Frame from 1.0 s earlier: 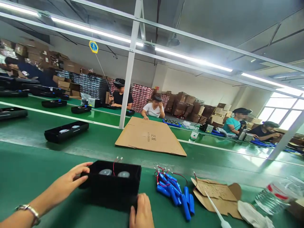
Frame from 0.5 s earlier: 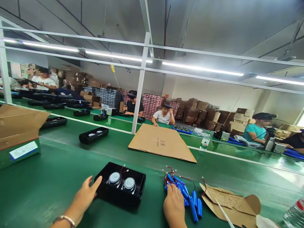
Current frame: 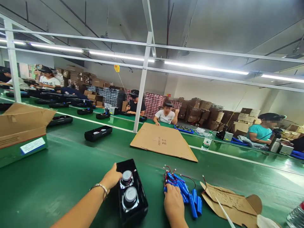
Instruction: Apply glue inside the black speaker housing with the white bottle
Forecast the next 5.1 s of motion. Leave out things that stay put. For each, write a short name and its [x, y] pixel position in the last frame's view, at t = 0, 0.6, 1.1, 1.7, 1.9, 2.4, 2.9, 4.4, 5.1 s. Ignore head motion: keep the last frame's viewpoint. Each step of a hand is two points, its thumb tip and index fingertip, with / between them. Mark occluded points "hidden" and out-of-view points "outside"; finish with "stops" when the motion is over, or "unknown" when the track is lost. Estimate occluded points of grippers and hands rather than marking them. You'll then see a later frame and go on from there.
black speaker housing: [131, 192] [142, 201] [145, 195] [143, 194] [143, 194] [143, 193] [143, 194] [142, 198] [142, 198]
blue battery with red wire: hidden [168, 189] [164, 175] [148, 170] stops
white glue bottle with long nozzle: [231, 224] [231, 224] [231, 224] [231, 224] [231, 224] [231, 224] [231, 224] [189, 186] [166, 172]
left hand: [122, 175]/[116, 162] [140, 185]/[143, 177] stops
right hand: [169, 193]/[165, 189] [171, 181]/[167, 178] [164, 172]/[168, 168] [151, 171]/[148, 166] [150, 170]/[147, 167] [150, 171]/[146, 169] [149, 172]/[146, 170] [183, 185]/[195, 176] [160, 172]/[170, 160]

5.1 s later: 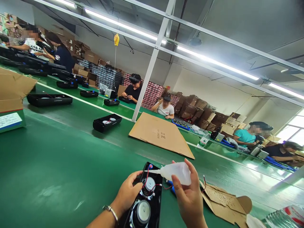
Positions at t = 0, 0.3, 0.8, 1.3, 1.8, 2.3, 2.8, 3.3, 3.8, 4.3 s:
white glue bottle with long nozzle: [175, 173] [166, 166] [158, 159] [155, 161] [153, 161] [153, 161] [153, 161] [153, 161] [154, 163] [160, 165]
left hand: [143, 183]/[145, 173] [146, 182]/[144, 172] [143, 183]/[145, 170] [138, 172]/[143, 174] stops
right hand: [176, 176]/[185, 163] [164, 171]/[171, 154] [158, 163]/[160, 147] [157, 165]/[156, 148] [157, 165]/[154, 148] [158, 165]/[154, 149] [158, 166]/[154, 150] [159, 166]/[154, 150] [160, 168]/[155, 152] [164, 169]/[161, 153]

